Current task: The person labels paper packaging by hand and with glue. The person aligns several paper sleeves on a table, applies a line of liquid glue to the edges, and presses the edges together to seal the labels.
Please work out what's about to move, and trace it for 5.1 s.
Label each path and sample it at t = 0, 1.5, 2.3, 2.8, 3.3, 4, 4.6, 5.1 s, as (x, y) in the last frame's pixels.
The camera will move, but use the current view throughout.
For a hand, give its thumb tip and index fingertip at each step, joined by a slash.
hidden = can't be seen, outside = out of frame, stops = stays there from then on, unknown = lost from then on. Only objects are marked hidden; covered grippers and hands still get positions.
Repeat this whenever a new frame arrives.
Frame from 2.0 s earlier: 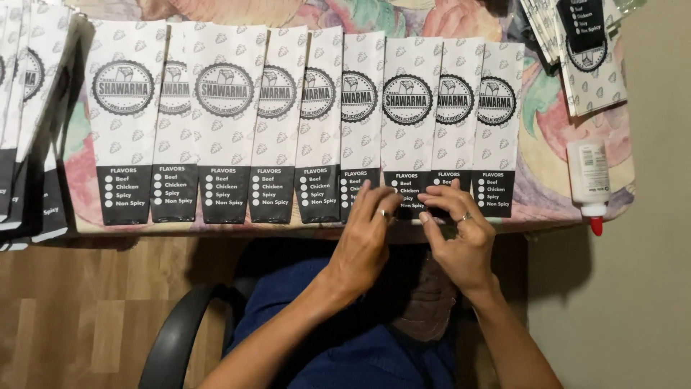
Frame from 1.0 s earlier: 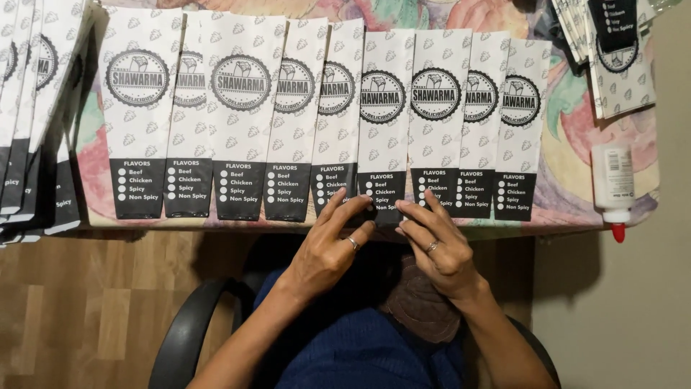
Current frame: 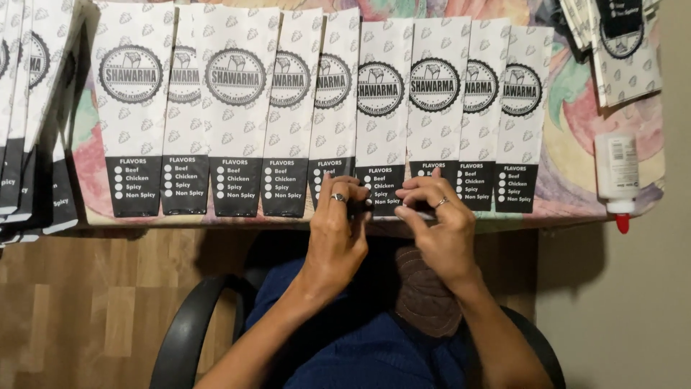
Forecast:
white and black shawarma paper sleeve: (288, 112) (288, 112) (288, 112) (288, 112) (288, 112) (288, 112) (326, 118) (329, 120)
white and black shawarma paper sleeve: (335, 112) (332, 118) (335, 120) (338, 120) (336, 118) (337, 122) (406, 110) (407, 109)
white and black shawarma paper sleeve: (381, 119) (394, 111) (371, 102) stops
left hand: (367, 214)/(363, 200) (323, 228)/(317, 212) (325, 220)/(320, 217) (325, 210)/(313, 201) (337, 209)/(317, 197) (313, 221)/(323, 206) (355, 227)/(332, 195) (309, 226)/(307, 211)
right hand: (391, 208)/(404, 206) (387, 206)/(382, 191) (346, 217)/(349, 215) (342, 208)/(350, 202) (347, 207)/(349, 201) (353, 211)/(348, 204) (379, 210)/(371, 189) (321, 228)/(324, 214)

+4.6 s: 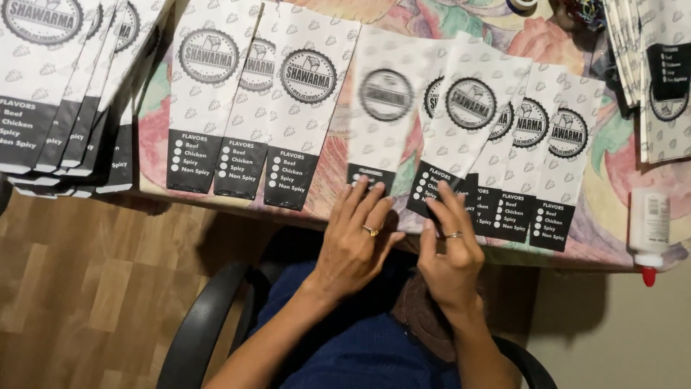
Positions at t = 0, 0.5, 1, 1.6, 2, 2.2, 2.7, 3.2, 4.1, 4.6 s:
left hand: (405, 232)/(389, 198) (359, 224)/(362, 209) (355, 218)/(356, 219) (355, 211)/(349, 210) (369, 213)/(351, 196) (352, 206)/(341, 196) (344, 211)/(354, 200) (464, 313)/(452, 288) (438, 326)/(456, 282) (423, 310)/(423, 299)
right hand: (428, 220)/(427, 198) (370, 228)/(377, 215) (378, 224)/(380, 221) (369, 211)/(386, 207) (377, 213)/(387, 210) (377, 213)/(385, 209) (383, 216)/(388, 208) (466, 299)/(482, 303) (448, 332)/(470, 308) (447, 329)/(455, 321)

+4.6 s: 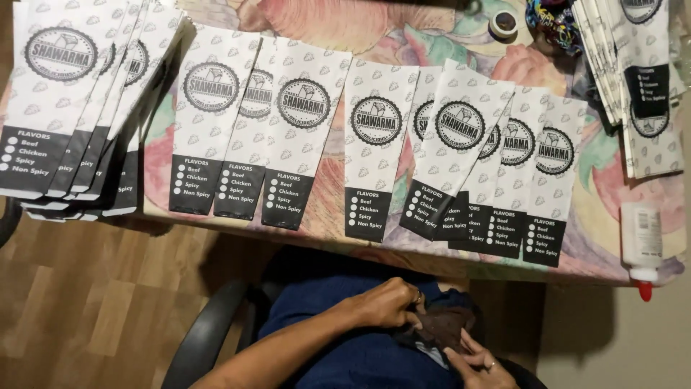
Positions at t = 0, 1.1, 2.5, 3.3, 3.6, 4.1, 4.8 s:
white and black shawarma paper sleeve: (299, 133) (299, 133) (363, 143) stops
white and black shawarma paper sleeve: (374, 150) (371, 148) (427, 154) stops
left hand: (421, 328)/(420, 317) (328, 232)/(335, 219) (332, 239)/(333, 222) (336, 228)/(332, 227) (337, 227)/(329, 219) (344, 226)/(329, 208) (275, 193)/(259, 173)
right hand: (447, 349)/(455, 341) (367, 230)/(358, 217) (358, 243)/(361, 230) (361, 230)/(363, 236) (347, 228)/(362, 220) (357, 230)/(362, 220) (350, 235)/(352, 214)

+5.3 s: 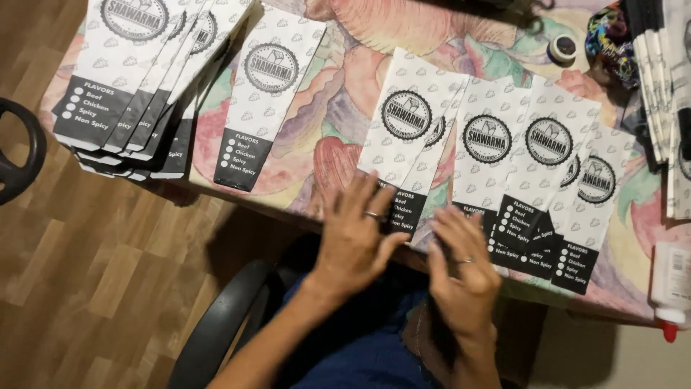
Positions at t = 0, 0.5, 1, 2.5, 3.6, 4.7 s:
white and black shawarma paper sleeve: (262, 97) (262, 97) (262, 97) (262, 97) (312, 117) (369, 135)
white and black shawarma paper sleeve: (397, 140) (388, 139) (384, 142) (380, 148) (423, 152) (454, 152)
left hand: (407, 235)/(391, 190) (337, 228)/(352, 201) (338, 230)/(345, 217) (344, 217)/(337, 195) (332, 184)/(302, 140) (330, 227)/(333, 215)
right hand: (431, 241)/(433, 223) (370, 237)/(384, 212) (361, 238)/(366, 227) (370, 227)/(370, 219) (395, 238)/(383, 215) (357, 234)/(358, 223)

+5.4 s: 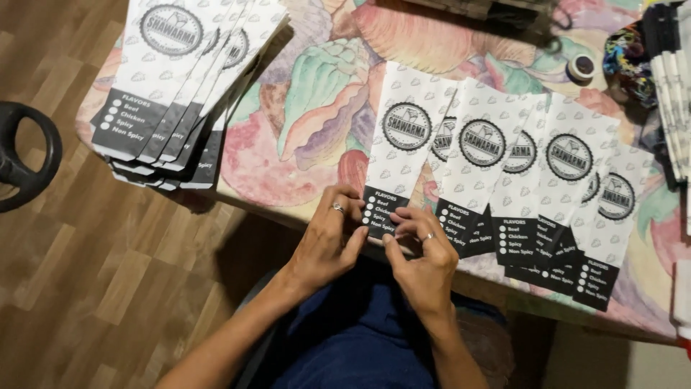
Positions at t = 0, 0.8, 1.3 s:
white and black shawarma paper sleeve: (401, 151) (404, 156) (415, 159)
left hand: (364, 226)/(358, 220) (372, 233)/(363, 208) (370, 202)/(363, 180)
right hand: (387, 232)/(394, 236) (393, 242)/(397, 231) (499, 246)/(524, 227)

